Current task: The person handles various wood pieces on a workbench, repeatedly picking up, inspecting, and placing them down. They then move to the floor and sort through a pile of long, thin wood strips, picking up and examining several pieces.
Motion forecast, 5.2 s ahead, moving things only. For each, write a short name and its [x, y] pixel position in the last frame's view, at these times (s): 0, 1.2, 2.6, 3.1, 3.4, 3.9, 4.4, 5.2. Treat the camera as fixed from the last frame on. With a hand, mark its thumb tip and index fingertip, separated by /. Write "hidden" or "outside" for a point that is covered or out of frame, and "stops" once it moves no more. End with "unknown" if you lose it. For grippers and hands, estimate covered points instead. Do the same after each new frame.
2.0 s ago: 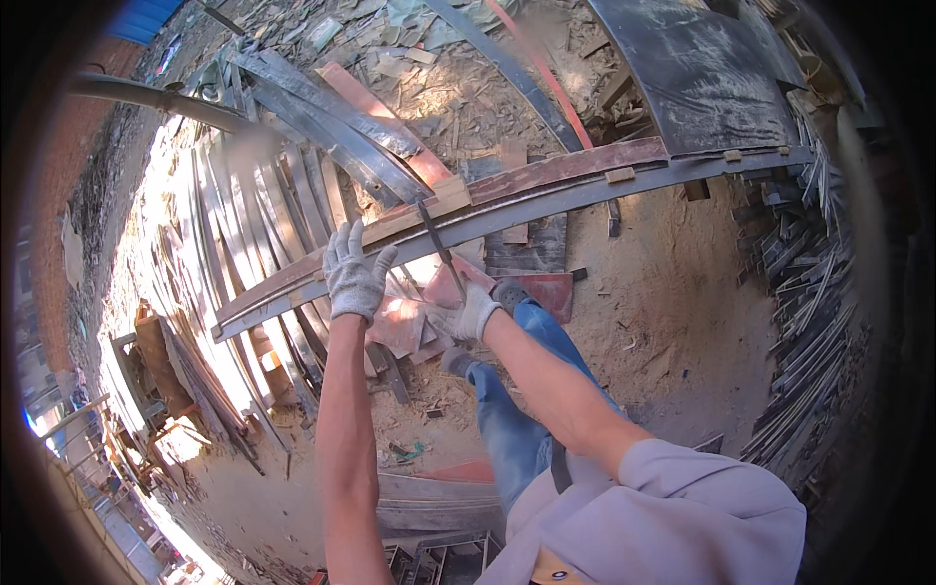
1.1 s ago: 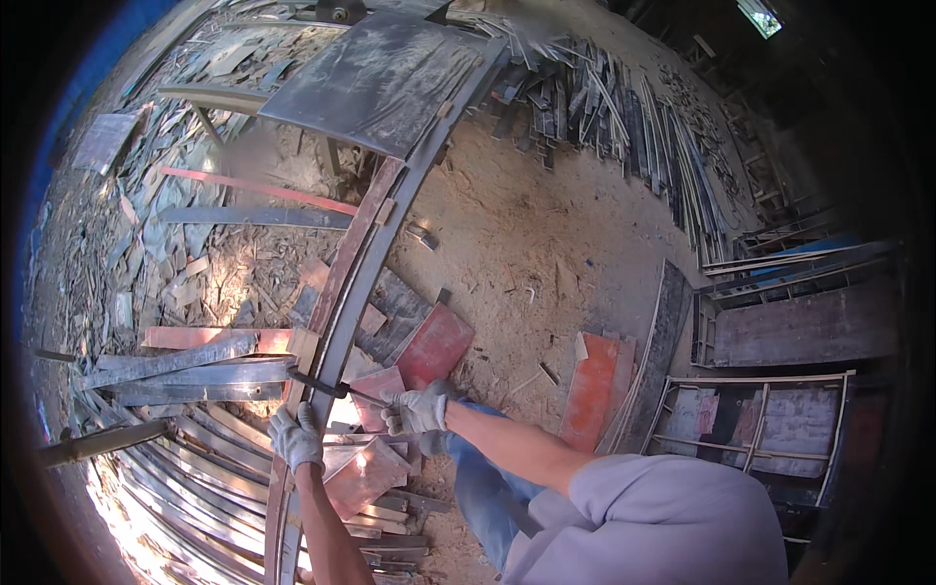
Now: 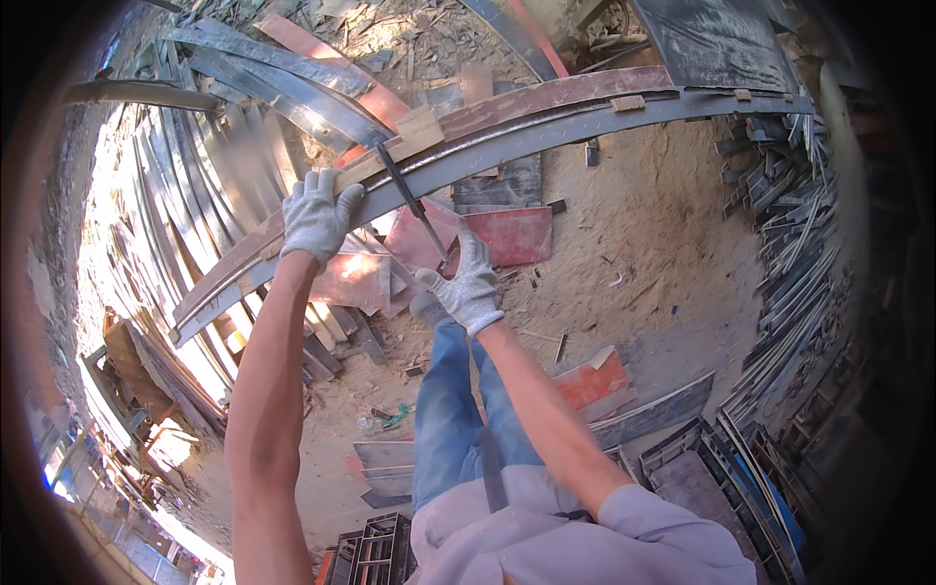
left hand: [360, 186]/[338, 171] [440, 145]/[406, 116] [779, 351]/[773, 343] [773, 353]/[766, 347] [774, 340]/[768, 334] [762, 325]/[761, 312] [762, 321]/[765, 310] [770, 316]/[769, 316]
right hand: [427, 261]/[460, 220] [581, 464]/[568, 462] [677, 445]/[669, 448] [779, 410]/[775, 411] [771, 398]/[767, 400] [762, 348]/[758, 350] [764, 329]/[769, 336] [765, 315]/[769, 321]

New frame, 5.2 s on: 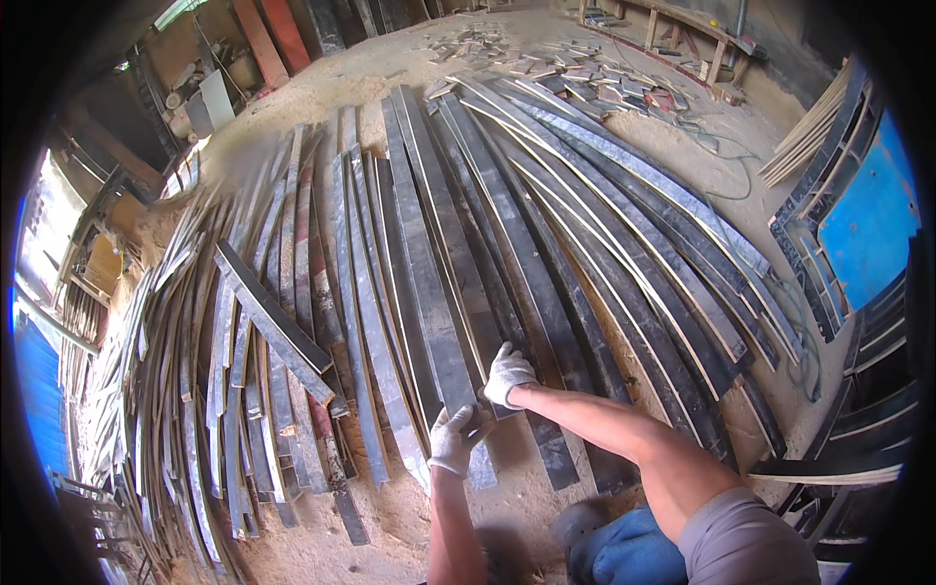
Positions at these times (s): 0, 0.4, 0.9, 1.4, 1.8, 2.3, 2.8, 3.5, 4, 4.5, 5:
bundle of long dark plywood strips: [431, 256] [445, 262] [449, 255] [446, 271] [441, 300] [443, 297] [440, 281] [454, 279] [452, 282] [467, 297] [473, 327]
long dark plywood strip: [453, 234] [464, 231] [462, 246] [454, 263] hidden hidden hidden hidden hidden hidden hidden
pair of long dark plywood strips: [526, 263] [526, 263] [526, 263] [526, 263] [526, 263] [579, 310] [559, 289] [552, 285] [539, 284] [571, 319] [564, 337]
left hand: [465, 410]/[470, 404] [475, 409]/[474, 397] [485, 392]/[504, 393] [476, 421]/[510, 418] [433, 427]/[482, 417] [445, 430]/[483, 420] [474, 438]/[499, 430] [489, 437]/[510, 428] [492, 437]/[512, 431] [513, 426]/[488, 411] [528, 438]/[495, 439]
right hand: [482, 392]/[511, 348] [504, 365]/[507, 373] [500, 408]/[508, 410] [497, 441]/[521, 426] [575, 435]/[603, 390] [620, 410]/[638, 383] [610, 436]/[615, 424] [591, 461]/[605, 417] [586, 460]/[604, 416] [585, 442]/[610, 409] [567, 414]/[593, 382]

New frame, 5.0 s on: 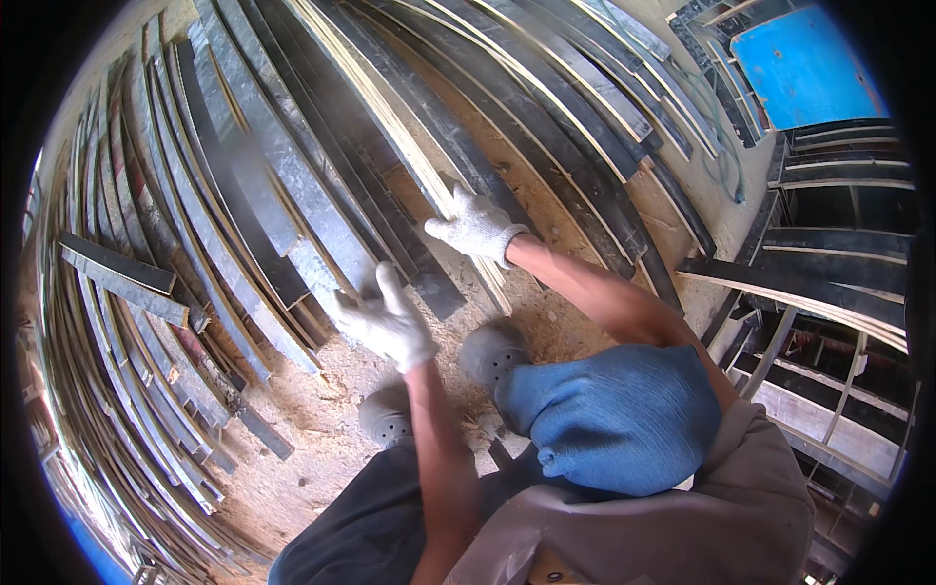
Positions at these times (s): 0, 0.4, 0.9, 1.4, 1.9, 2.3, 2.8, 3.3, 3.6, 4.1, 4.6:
bundle of long dark plywood strips: [285, 161] [264, 122] stops
pair of long dark plywood strips: [395, 132] [292, 59] [276, 82] [278, 103] [273, 97] [277, 85] [269, 80] [283, 98] [302, 100] [320, 98] [324, 86]
long black plywood strip: [461, 154] [461, 154] [406, 84] [378, 95] [337, 88] [334, 77] [346, 81] [349, 86] [375, 75] [406, 85] [517, 27]
left hand: [389, 270]/[355, 282] [459, 287]/[455, 271] [440, 296]/[470, 283] [423, 303]/[458, 287] [477, 290]/[486, 280] [488, 290]/[490, 277] [481, 295]/[500, 287] [488, 294]/[490, 286] [492, 295]/[485, 290] [487, 308]/[477, 292] [497, 302]/[485, 296]
right hand: [431, 226]/[457, 181] [425, 248]/[447, 233] [500, 237]/[523, 194] [484, 258]/[501, 234] [469, 265]/[465, 251] [465, 245]/[486, 229] [431, 251]/[468, 206] [435, 246]/[480, 208] [457, 235]/[469, 230] [510, 281]/[523, 256] [601, 184]/[624, 148]

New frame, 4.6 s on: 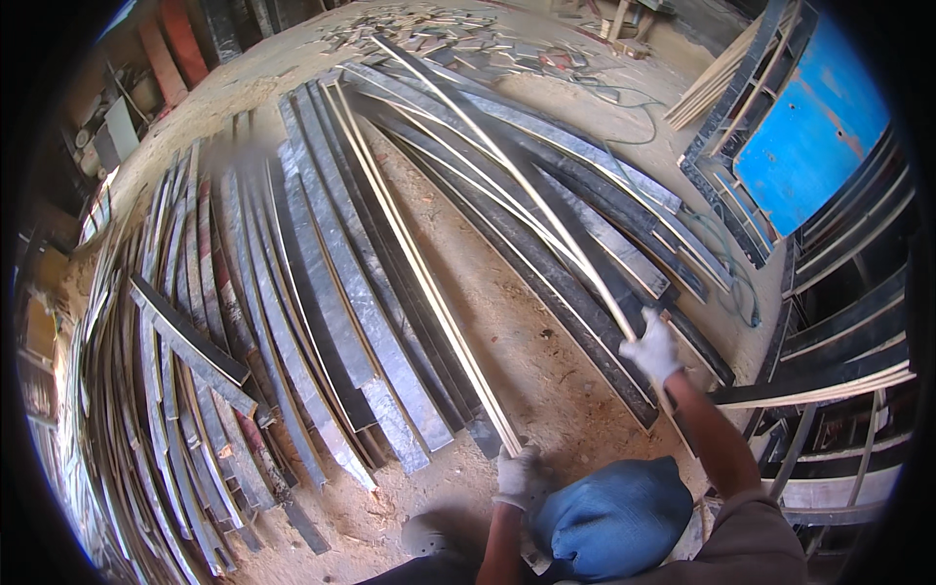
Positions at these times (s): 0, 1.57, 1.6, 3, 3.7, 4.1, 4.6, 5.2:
bundle of long dark plywood strips: [354, 271] [348, 282] [345, 278] [359, 273] [359, 318] [353, 316] [432, 263] [437, 249]
pair of long dark plywood strips: [421, 278] [439, 281] [439, 278] [400, 263] [396, 314] [407, 295] [462, 250] hidden
long black plywood strip: [548, 212] [522, 228] [522, 228] hidden hidden hidden hidden hidden
long dark plywood strip: hidden hidden hidden hidden hidden [314, 250] [314, 250] [354, 295]
left hand: [534, 446]/[524, 441] [446, 413]/[401, 412] [440, 417]/[402, 414] [517, 440]/[434, 444] [521, 567]/[466, 563] [541, 557]/[486, 544] [567, 416]/[508, 391] [431, 412]/[402, 421]
right hand: [620, 341]/[637, 306] [483, 396]/[492, 401] [480, 397]/[489, 402] [455, 382]/[441, 401] [417, 393]/[397, 416] [435, 352]/[401, 392] [480, 303]/[490, 292] [500, 455]/[502, 407]

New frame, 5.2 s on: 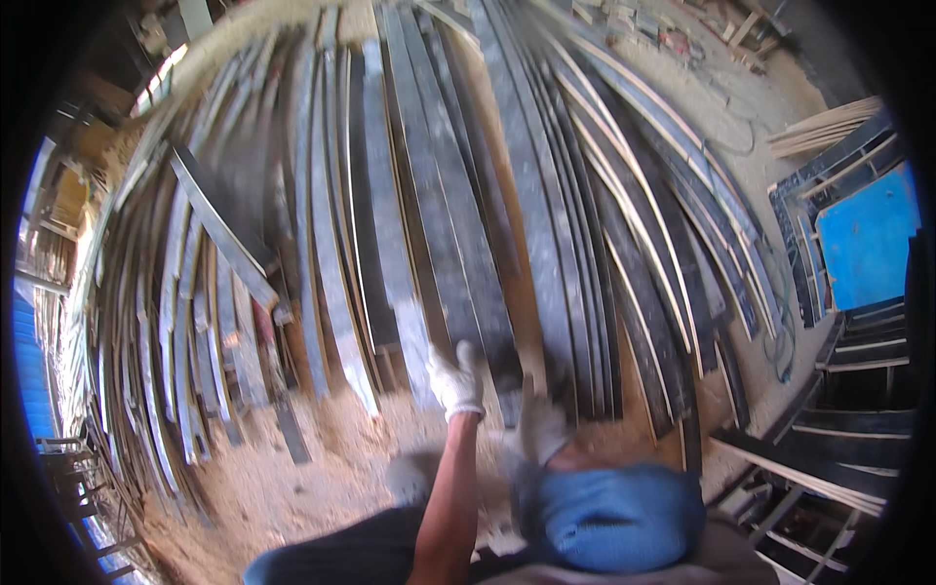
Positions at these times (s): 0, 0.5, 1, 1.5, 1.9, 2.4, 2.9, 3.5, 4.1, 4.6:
long dark plywood strip: [471, 227] [539, 152] [489, 169] [496, 176] [507, 156] [544, 154] [550, 147] [554, 155] stops
long dark plywood strip: [433, 197] [434, 168] [444, 183] [447, 190] [442, 183] [443, 179] [416, 192] [407, 185] [433, 182] [364, 167]
long dark plywood strip: hidden [475, 177] [475, 177] [475, 177] [475, 177] [475, 177] [475, 177] [480, 134] [449, 172] [369, 161]
left hand: [470, 346]/[435, 344] [487, 349]/[482, 339] [491, 357]/[469, 351] [497, 358]/[491, 353] [502, 360]/[497, 353] [498, 361]/[520, 363] [446, 373]/[473, 373] [440, 367]/[454, 371] [471, 345]/[503, 346] [312, 342]/[369, 320]
right hand: [520, 414]/[542, 367] [619, 328]/[596, 309] [521, 305]/[527, 301] [529, 347]/[537, 342] [534, 353]/[551, 345] [554, 343]/[588, 332] [581, 327]/[620, 302] [516, 298]/[519, 255] [483, 333]/[500, 326] [504, 279]/[538, 233]

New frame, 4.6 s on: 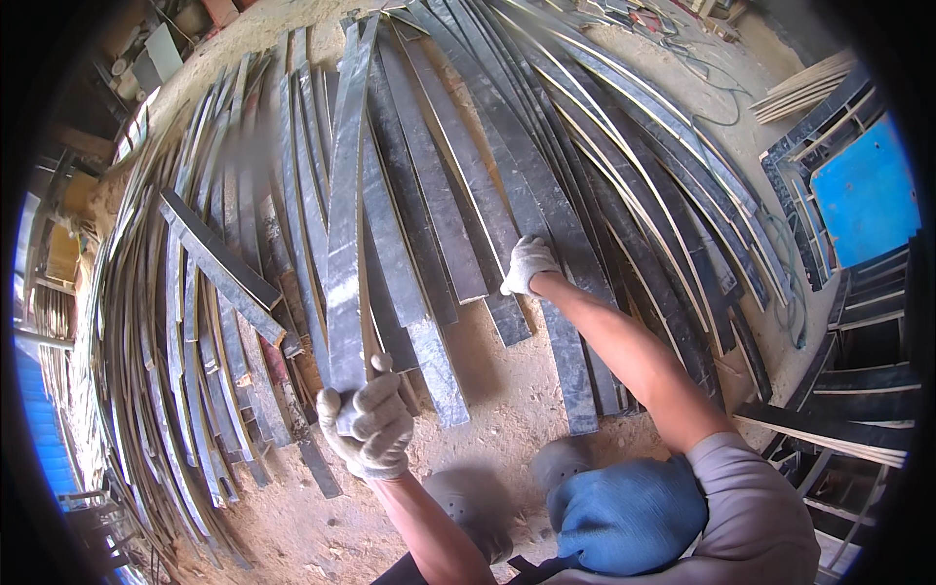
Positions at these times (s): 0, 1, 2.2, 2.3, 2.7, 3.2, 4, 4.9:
long dark plywood strip: [347, 205] [415, 183] [498, 213] [491, 203] [497, 190] [508, 194] [491, 182] [499, 198]
long dark plywood strip: [352, 205] [426, 181] [519, 201] [513, 188] [522, 175] [532, 176] [523, 155] [549, 170]
brownish dark plywood strip: [468, 154] [452, 170] [533, 198] [528, 185] [536, 173] [544, 176] [538, 156] [558, 174]
scuffed blue-grey plywood strip: [395, 256] [395, 256] [380, 231] [366, 226] [326, 228] [329, 244] stops
narrow dark plywood strip: hidden hidden [409, 218] [409, 218] [409, 218] [436, 190] [417, 174] [442, 175]
left hand: [325, 391]/[378, 360] [526, 335]/[518, 329] [442, 370]/[402, 340] [422, 376]/[400, 346] [358, 363]/[320, 350] [489, 279]/[453, 271] [464, 254]/[425, 265] [474, 257]/[432, 254]
right hand: [503, 291]/[529, 239] [511, 325]/[524, 314] [601, 278]/[577, 279] [610, 276]/[587, 273] [619, 267]/[588, 263] [632, 272]/[601, 263] [611, 279]/[582, 270] [611, 283]/[583, 273]

